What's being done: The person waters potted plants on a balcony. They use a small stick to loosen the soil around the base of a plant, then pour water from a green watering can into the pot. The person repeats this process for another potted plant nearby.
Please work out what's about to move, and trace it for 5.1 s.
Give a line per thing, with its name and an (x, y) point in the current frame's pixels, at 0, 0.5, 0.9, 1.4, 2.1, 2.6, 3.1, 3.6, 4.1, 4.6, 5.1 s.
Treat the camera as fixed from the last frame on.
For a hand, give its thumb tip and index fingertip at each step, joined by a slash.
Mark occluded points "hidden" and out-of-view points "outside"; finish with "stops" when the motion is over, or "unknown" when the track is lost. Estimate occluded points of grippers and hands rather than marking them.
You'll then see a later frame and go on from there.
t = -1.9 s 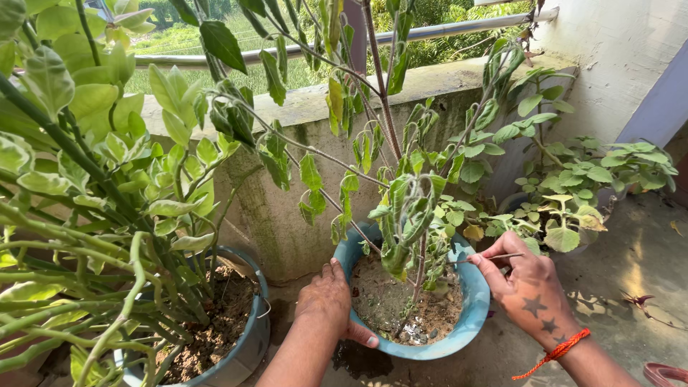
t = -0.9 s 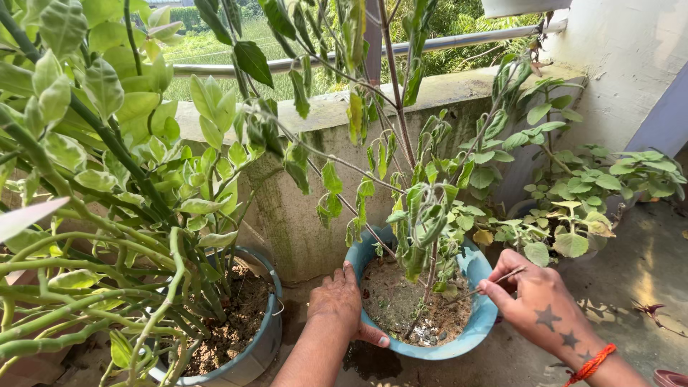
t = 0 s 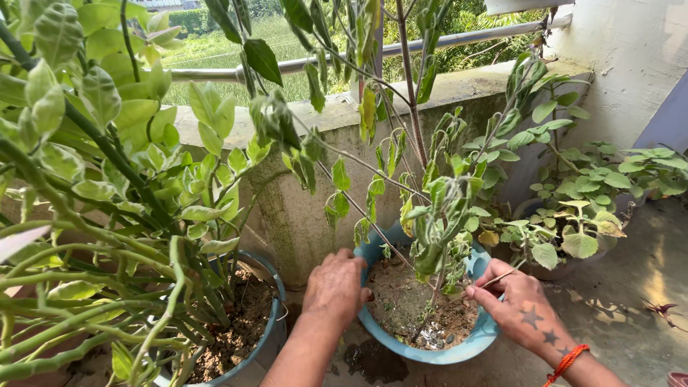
thin wooden stick: (480, 287) (483, 287) (480, 290) (480, 287) (490, 282) (491, 279) (486, 282) (489, 282) (498, 271) (494, 273) (476, 276)
left hand: (371, 298)/(362, 266) (375, 300)/(378, 306) (365, 289)/(370, 296) (388, 303)/(385, 310) (326, 268)/(322, 261) (339, 313)/(327, 299) (400, 319)/(398, 309) (386, 297)/(387, 290) (310, 321)/(309, 314) (384, 351)/(338, 267) (391, 361)/(347, 271)
right hand: (469, 289)/(480, 290) (472, 289)/(482, 292) (471, 288)/(484, 294) (469, 288)/(483, 294) (479, 286)/(489, 287) (480, 285)/(492, 283) (476, 289)/(488, 286) (479, 288)/(490, 287) (487, 279)/(499, 273) (482, 277)/(494, 273) (472, 282)/(481, 284)

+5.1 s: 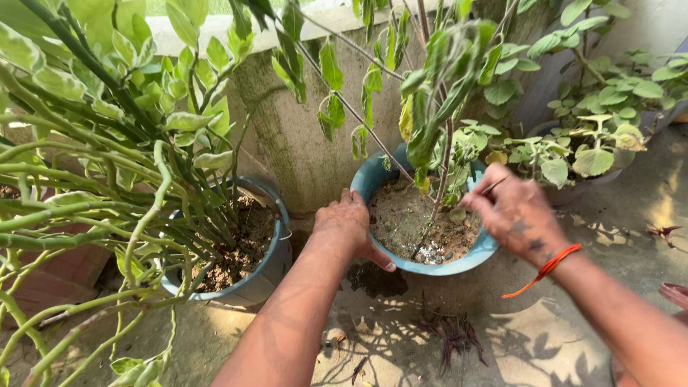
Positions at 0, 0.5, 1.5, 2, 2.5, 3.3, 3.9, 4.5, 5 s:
thin wooden stick: (478, 195) (466, 202) (482, 193) (480, 200) (469, 194) (468, 212) (505, 200) (480, 212) (483, 217)
right hand: (474, 201)/(483, 203) (459, 206)/(469, 199) (477, 193)/(482, 193) (472, 204)/(475, 201) (457, 196)/(465, 200) (460, 212)/(471, 214) (494, 203)/(508, 204) (469, 216)/(480, 216) (487, 212)/(494, 215)

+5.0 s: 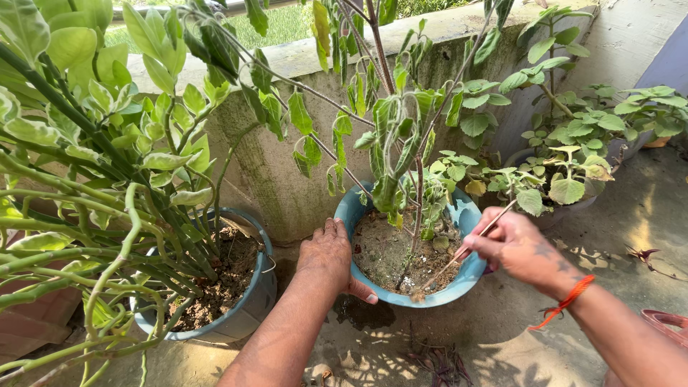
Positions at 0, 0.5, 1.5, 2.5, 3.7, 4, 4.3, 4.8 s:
thin wooden stick: (468, 245) (475, 236) (479, 231) (481, 235) (486, 236) (486, 238) (474, 236) (479, 234)
left hand: (369, 311)/(334, 218) (370, 312)/(333, 218) (368, 312)/(332, 218) (369, 311)/(333, 217) (367, 312)/(332, 218) (368, 312)/(332, 219) (369, 313)/(332, 219) (354, 272)/(336, 240)
right hand: (471, 240)/(478, 242) (465, 241)/(474, 240) (471, 232)/(482, 233) (476, 230)/(482, 231) (472, 237)/(483, 241) (473, 237)/(487, 243) (456, 238)/(468, 244) (464, 237)/(473, 235)

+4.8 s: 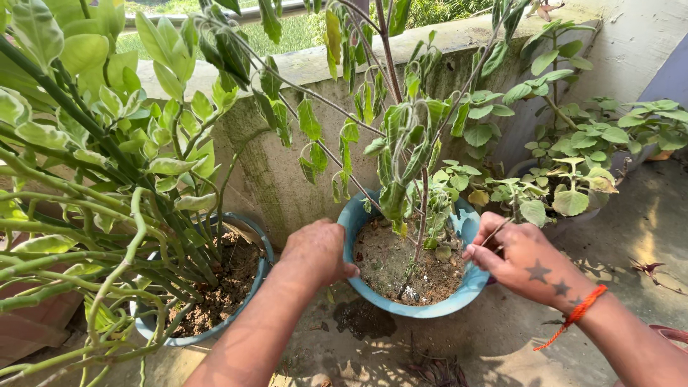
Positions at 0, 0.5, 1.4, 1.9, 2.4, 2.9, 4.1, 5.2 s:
thin wooden stick: (479, 245) (424, 302) (375, 251) (375, 253) (375, 252) (375, 253) (376, 252) (371, 313)
left hand: (354, 281)/(336, 249) (438, 314)/(420, 321) (363, 281)/(364, 282) (364, 280)/(365, 280) (364, 279)/(367, 278) (365, 280)/(367, 276) (366, 280)/(365, 281) (377, 321)/(371, 323)
right hand: (464, 249)/(473, 246) (464, 283)/(445, 273) (467, 282)/(440, 284) (449, 283)/(427, 280) (412, 299)/(412, 270) (468, 298)/(458, 282) (414, 296)/(415, 278) (459, 259)/(453, 239)

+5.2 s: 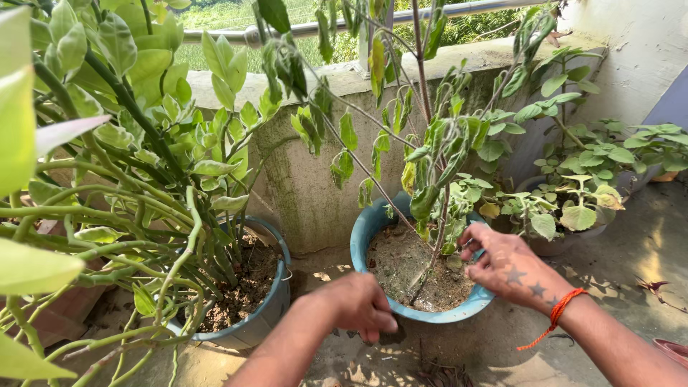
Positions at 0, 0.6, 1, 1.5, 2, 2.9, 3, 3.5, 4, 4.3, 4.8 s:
thin wooden stick: (385, 317) (488, 283) (489, 251) (475, 247) (459, 253) (453, 267) (470, 249) (451, 286) (465, 263) (454, 255) (453, 263)
left hand: (391, 325)/(385, 327) (491, 306)/(489, 313) (377, 339)/(346, 302) (389, 319)/(348, 243) (390, 321)/(347, 239) (389, 320)/(348, 240) (390, 322)/(348, 237) (389, 324)/(348, 228) stops
right hand: (472, 268)/(465, 249) (486, 286)/(472, 279) (492, 246)/(481, 241) (450, 259)/(458, 262) (444, 260)/(446, 263) (437, 276)/(438, 271) (445, 262)/(449, 261) (435, 286)/(436, 279) (443, 270)/(444, 270) (442, 265)/(439, 262) (442, 266)/(449, 270)

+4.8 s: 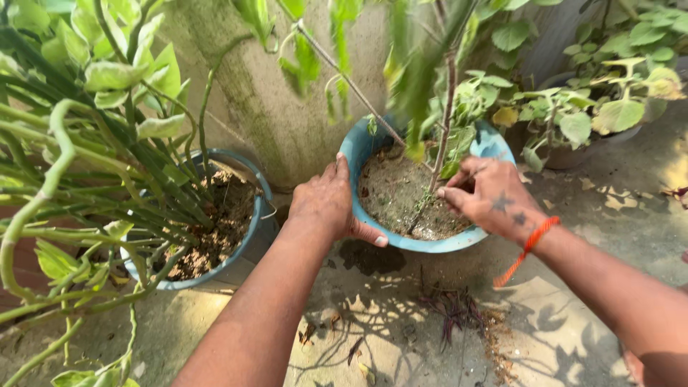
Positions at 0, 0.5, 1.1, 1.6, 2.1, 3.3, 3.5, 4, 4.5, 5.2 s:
thin wooden stick: (456, 185) (485, 154) (488, 158) (459, 199) (483, 184) (478, 166) (464, 175) (468, 191) (502, 223) (464, 203)
right hand: (443, 189)/(451, 194) (450, 179)/(459, 181) (451, 190)/(461, 194) (448, 198)/(460, 202) (460, 193)/(475, 199) (451, 177)/(453, 181) (449, 183)/(455, 189) (430, 197)/(444, 189) (473, 236)/(473, 225) (455, 212)/(454, 206)

